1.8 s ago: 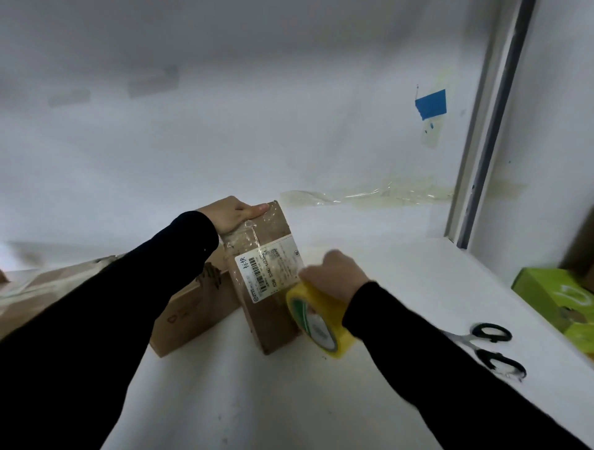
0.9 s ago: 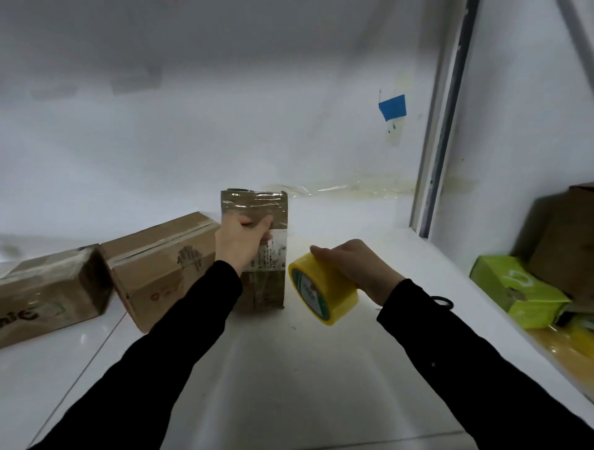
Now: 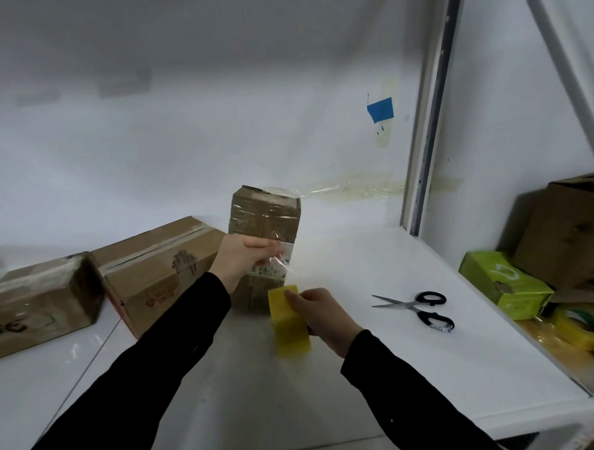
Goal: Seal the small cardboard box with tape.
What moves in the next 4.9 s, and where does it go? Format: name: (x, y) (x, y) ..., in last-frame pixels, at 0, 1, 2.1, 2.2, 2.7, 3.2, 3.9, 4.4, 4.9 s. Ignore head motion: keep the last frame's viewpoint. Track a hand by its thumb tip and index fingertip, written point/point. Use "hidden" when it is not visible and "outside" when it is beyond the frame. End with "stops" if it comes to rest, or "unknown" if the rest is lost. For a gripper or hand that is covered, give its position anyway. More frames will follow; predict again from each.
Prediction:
small cardboard box with white shipping label: (264, 243) (239, 253) stops
black-handled scissors: (420, 308) (419, 308) (302, 262) (303, 254) (298, 260) (284, 260) (285, 257) (347, 276) (347, 276)
left hand: (281, 249)/(280, 246) (268, 270)/(271, 265) (254, 268)/(264, 265) (253, 266)/(263, 261) (253, 264)/(264, 259) (254, 262)/(265, 258) (253, 258)/(265, 255) (257, 257)/(267, 253) (263, 255)/(272, 250)
right hand: (286, 287)/(292, 306) (431, 321)/(431, 305) (318, 270)/(324, 268) (321, 267)/(327, 264) (324, 266)/(322, 271) (299, 277)/(310, 278) (308, 282)/(328, 281) (387, 305)/(393, 275) (273, 280)/(269, 283)

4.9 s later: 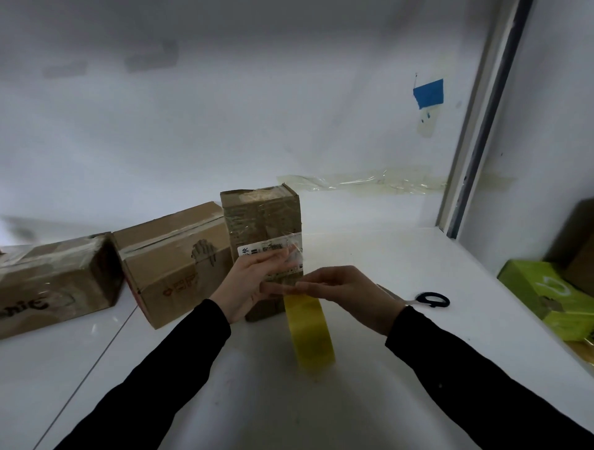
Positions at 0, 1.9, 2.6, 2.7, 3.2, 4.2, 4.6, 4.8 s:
small cardboard box with white shipping label: (263, 249) (263, 249) (265, 250) (264, 250) (264, 250) (264, 267) (255, 277) (250, 289)
yellow roll of packing tape: (309, 331) (555, 376) stops
left hand: (288, 253)/(298, 248) (286, 246)/(286, 257) (292, 264)/(292, 262) (291, 265)/(291, 262) (288, 255)/(277, 266) (244, 220)/(255, 228) (226, 225)/(245, 233) (220, 239)/(237, 247)
right hand: (298, 282)/(293, 284) (512, 298)/(565, 291) (258, 217)/(253, 194) (257, 215)/(253, 191) (256, 211)/(254, 189) (272, 269)/(274, 250) (283, 356)/(299, 267) (277, 274)/(296, 217)

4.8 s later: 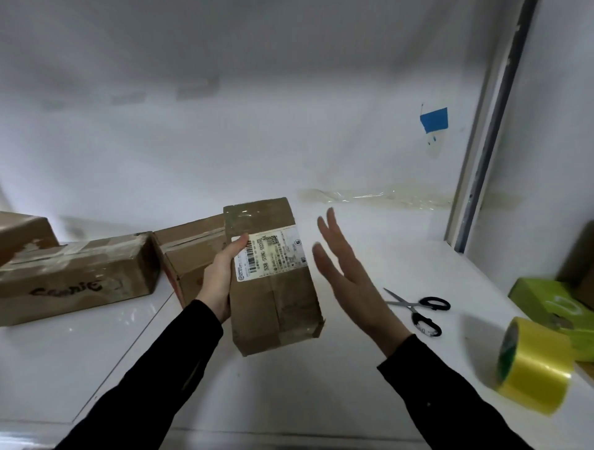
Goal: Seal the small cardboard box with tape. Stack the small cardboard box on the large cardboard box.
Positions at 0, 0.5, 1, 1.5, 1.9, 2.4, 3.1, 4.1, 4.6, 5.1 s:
small cardboard box with white shipping label: (272, 276) (214, 286) (117, 260) (44, 190) (48, 234) (59, 246) (54, 243) stops
large cardboard box with red print and black scribble: (190, 255) (190, 255) (190, 255) (190, 255) (190, 255) (190, 255) (190, 255) (247, 265) (307, 322) (309, 334)
left hand: (250, 234)/(261, 243) (179, 251)/(204, 252) outside/(29, 237) outside outside outside (26, 220)/(23, 212) (195, 272)/(210, 273) (233, 312)/(250, 324) (227, 318)/(249, 329)
right hand: (296, 257)/(312, 217) (262, 302)/(254, 273) (195, 235)/(188, 248) (128, 147)/(99, 170) (127, 191)/(102, 212) (125, 207)/(137, 231) (175, 164)/(181, 169) (305, 253)/(305, 266) (385, 328)/(376, 326) (379, 341)/(372, 339)

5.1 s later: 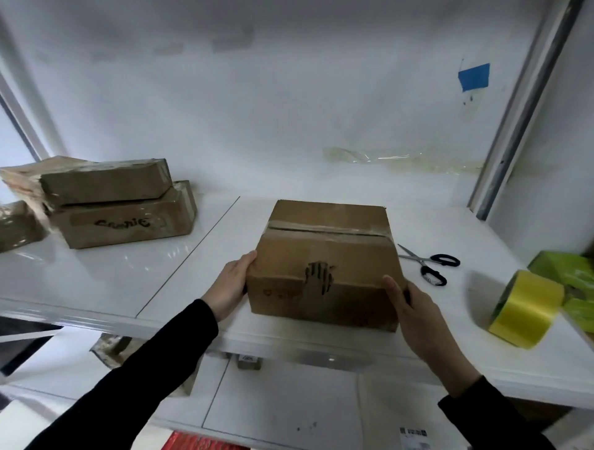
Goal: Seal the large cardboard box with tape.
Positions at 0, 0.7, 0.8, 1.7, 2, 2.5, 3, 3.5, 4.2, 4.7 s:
large cardboard box with red print and black scribble: (324, 264) (314, 258) (314, 258) (310, 250) (309, 249) (319, 249) (332, 253) (333, 247) stops
left hand: (256, 249)/(274, 260) (279, 259)/(274, 228) (289, 272)/(282, 234) (317, 277)/(314, 271) (349, 276)/(346, 278) (331, 261)/(339, 261) (370, 265)/(382, 253) (372, 273)/(386, 263) (382, 281)/(391, 261) (396, 313)/(400, 252)
right hand: (384, 274)/(379, 277) (374, 260)/(395, 237) (352, 265)/(368, 237) (331, 271)/(327, 257) (360, 271)/(352, 260) (370, 277)/(366, 258) (397, 292)/(389, 268) (399, 290)/(391, 271) (394, 285)/(389, 262) (494, 261)/(490, 239)

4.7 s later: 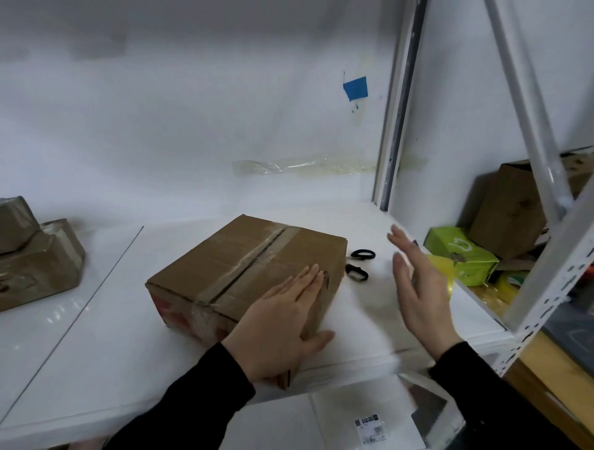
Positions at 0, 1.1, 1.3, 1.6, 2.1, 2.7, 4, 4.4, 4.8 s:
yellow roll of packing tape: (444, 275) (432, 283) (434, 286) (434, 288) (440, 294) (431, 292) (384, 298) (402, 325) (410, 322)
left hand: (330, 326)/(324, 261) (299, 314)/(285, 290) (318, 324)/(299, 291) (315, 302)/(300, 294) (318, 306)/(307, 298) (316, 308)/(301, 284) (340, 236)/(336, 236) (321, 224)/(317, 226) (319, 237)/(315, 244)
right hand: (402, 252)/(395, 232) (429, 263)/(416, 266) (429, 263)/(420, 269) (430, 263)/(421, 276) (429, 272)/(430, 279) (417, 265)/(407, 283) (362, 261)/(381, 242) (353, 264)/(374, 265) (363, 273)/(372, 284)

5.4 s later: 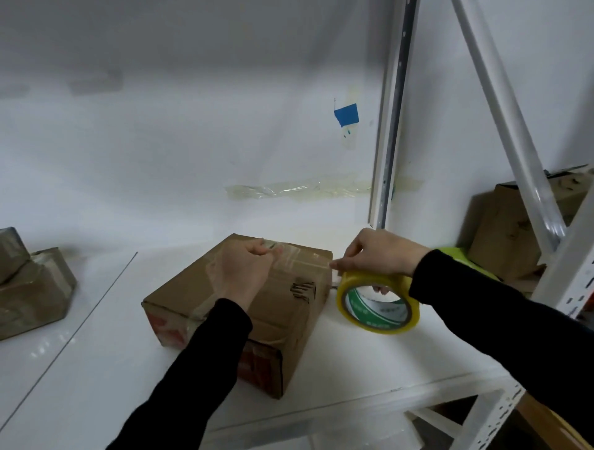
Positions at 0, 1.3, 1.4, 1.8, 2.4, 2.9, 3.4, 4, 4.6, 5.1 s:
yellow roll of packing tape: (378, 301) (359, 323) (359, 323) (381, 317) (360, 318) (363, 320) (362, 333) (343, 392) (333, 402) (336, 401)
left hand: (281, 244)/(277, 258) (264, 263)/(261, 276) (266, 265)/(261, 277) (260, 269)/(247, 250) (265, 261)/(259, 240) (312, 290)/(305, 263) (307, 327)/(320, 278) (274, 347)/(299, 297) (264, 351)/(270, 337) (286, 336)/(266, 334)
right hand: (326, 261)/(343, 276) (326, 271)/(335, 278) (329, 275)/(335, 281) (328, 285)/(324, 284) (329, 284)/(347, 314) (339, 298)/(364, 314) (336, 294)/(368, 316) (309, 336)/(336, 352) (299, 354)/(321, 374) (352, 281)/(354, 278)

